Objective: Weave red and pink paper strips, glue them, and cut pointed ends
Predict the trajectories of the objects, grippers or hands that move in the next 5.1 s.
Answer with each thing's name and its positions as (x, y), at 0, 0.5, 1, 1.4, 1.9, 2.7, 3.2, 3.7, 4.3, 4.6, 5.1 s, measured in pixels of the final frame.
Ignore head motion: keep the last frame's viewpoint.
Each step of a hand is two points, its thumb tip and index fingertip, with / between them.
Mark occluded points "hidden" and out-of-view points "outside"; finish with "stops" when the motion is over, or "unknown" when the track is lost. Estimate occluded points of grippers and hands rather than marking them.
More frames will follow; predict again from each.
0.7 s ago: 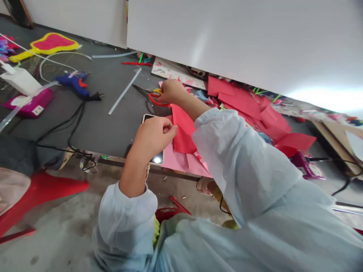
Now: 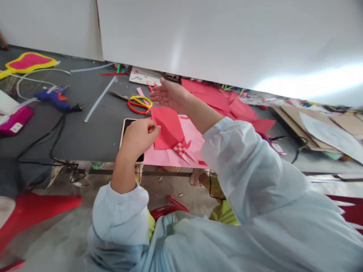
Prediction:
left hand: (160, 128)/(153, 137) (196, 115)/(191, 123) (241, 160)/(219, 157) (231, 167)/(227, 174) (214, 188)/(201, 192) (236, 154)/(251, 171) (255, 177)/(240, 179) (260, 186)/(252, 180) (265, 186)/(249, 177) (230, 172)/(230, 162) (236, 171)/(245, 159)
right hand: (158, 76)/(149, 91) (281, 111)/(226, 103) (295, 144)/(248, 122) (284, 167)/(242, 138) (289, 183)/(255, 151) (220, 195)/(228, 163) (219, 198)/(225, 166) (234, 210)/(226, 169) (238, 213)/(230, 171) (226, 196)/(236, 170) (315, 192)/(263, 159)

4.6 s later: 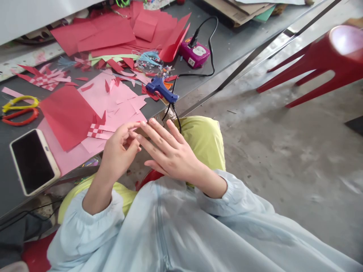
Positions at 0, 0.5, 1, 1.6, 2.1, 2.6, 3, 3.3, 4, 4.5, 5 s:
left hand: (141, 136)/(141, 124) (137, 136)/(140, 117) (140, 141)/(147, 122) (135, 139)/(149, 124) (97, 130)/(137, 109) (149, 158)/(148, 126) (159, 163)/(153, 133) (164, 168)/(155, 139) (150, 161)/(133, 126) (152, 158)/(157, 134) (154, 166)/(162, 169)
right hand: (143, 164)/(134, 137) (191, 116)/(153, 105) (192, 111)/(152, 102) (200, 112)/(155, 104) (225, 105)/(193, 81) (199, 113)/(161, 99) (191, 119)/(148, 114) (193, 118)/(143, 112) (192, 120)/(149, 117) (193, 116)/(146, 105) (139, 171)/(127, 161)

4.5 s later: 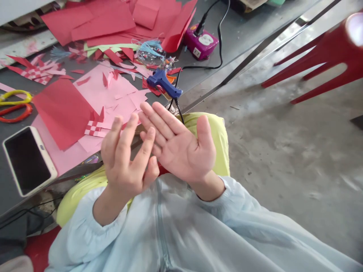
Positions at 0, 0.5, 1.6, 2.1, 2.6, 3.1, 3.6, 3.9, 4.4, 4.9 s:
woven red and pink paper piece: (94, 128) (94, 128) (92, 131) (87, 120) (101, 96) (108, 96) (112, 101) (116, 101) (116, 99) (95, 97)
blue hot glue gun: (163, 83) (163, 83) (163, 83) (163, 83) (158, 80) (171, 69) (160, 58) stops
left hand: (153, 159)/(160, 134) (155, 165)/(163, 168) (98, 133)/(92, 136) (88, 127)/(83, 113) (104, 101)/(91, 95) (110, 101)/(98, 95) (114, 105)/(102, 99) (119, 107)/(104, 97) (117, 104)/(101, 99) (93, 99)/(81, 100)
right hand: (200, 114)/(147, 100) (140, 172)/(126, 161) (140, 65)/(160, 64) (166, 74)/(182, 72) (164, 91)/(169, 90) (172, 81)/(178, 77) (151, 37)/(162, 62) (129, 80)/(141, 87) (127, 96)/(133, 93) (132, 65)/(139, 72)

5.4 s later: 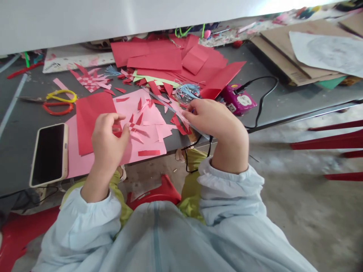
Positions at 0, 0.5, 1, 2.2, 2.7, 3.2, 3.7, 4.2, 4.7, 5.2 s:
woven red and pink paper piece: (132, 128) (136, 119) stops
left hand: (125, 126)/(124, 119) (137, 132)/(146, 131) (152, 132)/(162, 133) (154, 135)/(164, 137) (154, 135)/(163, 138) (154, 136)/(163, 138) (149, 132)/(157, 133) (152, 125)/(153, 126) stops
right hand: (186, 112)/(188, 119) (203, 99)/(201, 102) (195, 94)/(184, 95) (192, 97)/(182, 98) (191, 97)/(182, 98) (185, 95)/(180, 100) (192, 93)/(186, 95) (154, 117)/(151, 122) (151, 124)/(153, 126) (154, 122)/(153, 128)

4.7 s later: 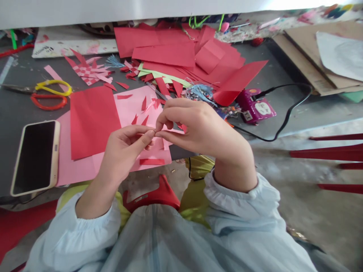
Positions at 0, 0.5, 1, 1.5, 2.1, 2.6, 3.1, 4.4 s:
right hand: (159, 131)/(161, 134) (162, 129)/(160, 135) (164, 130)/(160, 136) (159, 125)/(158, 134) (161, 126)/(160, 137) (160, 123)/(160, 133) (159, 121)/(157, 134) (158, 125)/(158, 132)

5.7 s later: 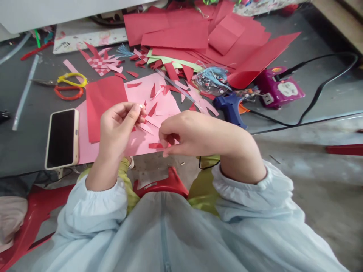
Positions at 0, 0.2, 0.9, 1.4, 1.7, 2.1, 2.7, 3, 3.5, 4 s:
woven red and pink paper piece: (143, 121) (143, 121) (143, 121) (143, 121) (143, 121) (142, 121) (146, 122) (149, 126) stops
tiny craft bead: (141, 107) (136, 109) (141, 119) (142, 118) (141, 118) hidden hidden hidden hidden hidden
left hand: (141, 103)/(142, 111) (136, 106)/(137, 113) (143, 115)/(142, 120) (146, 117)/(142, 123) (146, 118)/(141, 124) (136, 123)/(138, 119) (142, 131)/(144, 121) (139, 136)/(143, 128) (136, 140)/(144, 140) (138, 140)/(146, 135)
right hand: (167, 148)/(169, 150) (168, 141)/(166, 147) (146, 118)/(145, 120) (144, 117)/(144, 121) (147, 116)/(144, 120) (160, 109)/(156, 114) (170, 110)/(167, 116) (156, 124)/(151, 127) (151, 127)/(147, 131) (151, 128)/(147, 131)

